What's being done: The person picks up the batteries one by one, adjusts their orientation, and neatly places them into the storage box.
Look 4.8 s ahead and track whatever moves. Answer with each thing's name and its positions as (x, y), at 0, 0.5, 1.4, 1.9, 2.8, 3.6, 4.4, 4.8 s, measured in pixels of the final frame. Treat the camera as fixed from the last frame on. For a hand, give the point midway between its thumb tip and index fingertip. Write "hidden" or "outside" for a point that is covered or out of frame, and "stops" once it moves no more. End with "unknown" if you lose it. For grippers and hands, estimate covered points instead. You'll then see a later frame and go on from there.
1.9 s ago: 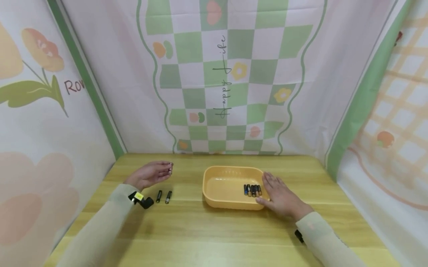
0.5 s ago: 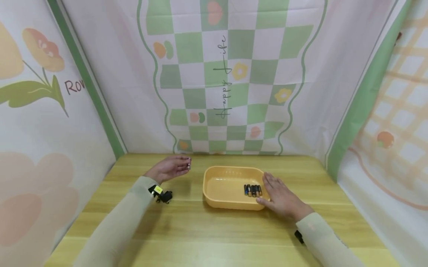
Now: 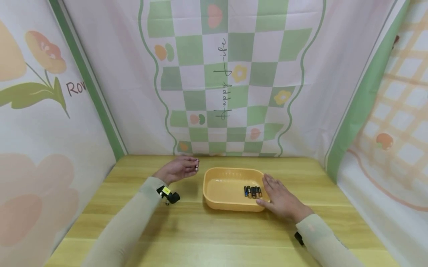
red battery: (197, 165) (202, 164) (219, 170) (226, 175) (237, 178) (240, 182) (241, 186) (242, 189)
left hand: (207, 163) (212, 161) (229, 168) (236, 173) (247, 176) (250, 180) (251, 185) (252, 188)

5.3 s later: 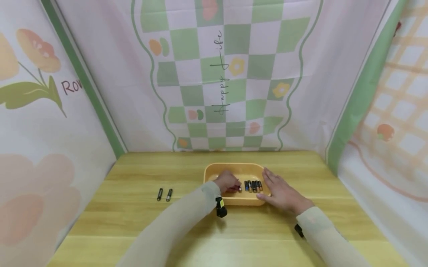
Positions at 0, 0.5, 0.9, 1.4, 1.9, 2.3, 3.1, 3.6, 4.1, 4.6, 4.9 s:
left hand: (250, 184) (249, 185) (250, 185) (252, 184) (248, 179) (236, 175) (220, 176) (206, 177) (190, 173) (180, 174) (175, 175)

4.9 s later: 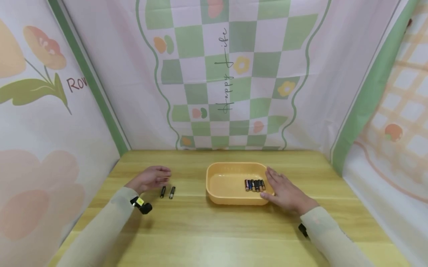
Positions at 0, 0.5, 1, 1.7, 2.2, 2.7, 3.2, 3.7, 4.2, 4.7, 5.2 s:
black battery: (163, 192) (163, 192) (163, 192) (169, 193) (169, 193) (166, 192) (165, 193) (164, 193) (164, 185) (161, 182) (162, 181)
left hand: (179, 173) (173, 181) (173, 186) (174, 190) (177, 187) (176, 191) (174, 191) (174, 190) (173, 182) (170, 178) (171, 177)

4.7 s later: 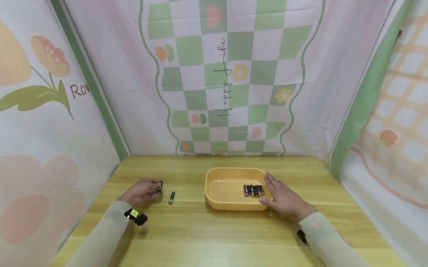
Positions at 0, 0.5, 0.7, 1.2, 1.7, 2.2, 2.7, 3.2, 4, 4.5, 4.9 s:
black battery: (160, 187) (161, 185) (165, 186) (170, 182) (178, 177) (184, 175) (193, 172) (199, 171) (211, 169) (218, 171) (223, 173)
left hand: (170, 183) (171, 182) (173, 182) (178, 179) (186, 173) (192, 171) (201, 168) (208, 168) (220, 165) (227, 167) (232, 169)

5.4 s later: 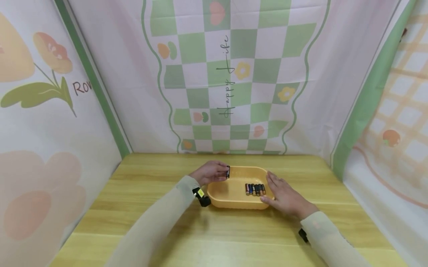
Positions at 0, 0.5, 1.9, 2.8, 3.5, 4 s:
black battery: (228, 172) (233, 173) (241, 184) (239, 188) (243, 190) (243, 190)
left hand: (238, 169) (242, 169) (251, 180) (250, 185) stops

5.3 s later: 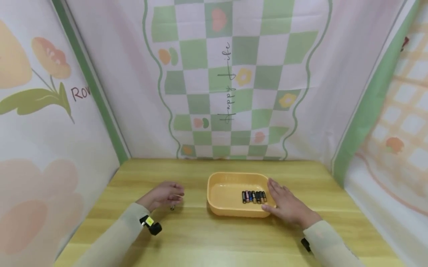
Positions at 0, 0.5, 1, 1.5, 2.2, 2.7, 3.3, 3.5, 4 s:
black and silver battery: (173, 205) (173, 205) (173, 205) (173, 204) (170, 204) (169, 204) (169, 196) (169, 194) (174, 189)
left hand: (192, 190) (182, 196) (180, 197) (183, 200) (180, 204) (181, 203) (180, 194) (180, 192) (185, 187)

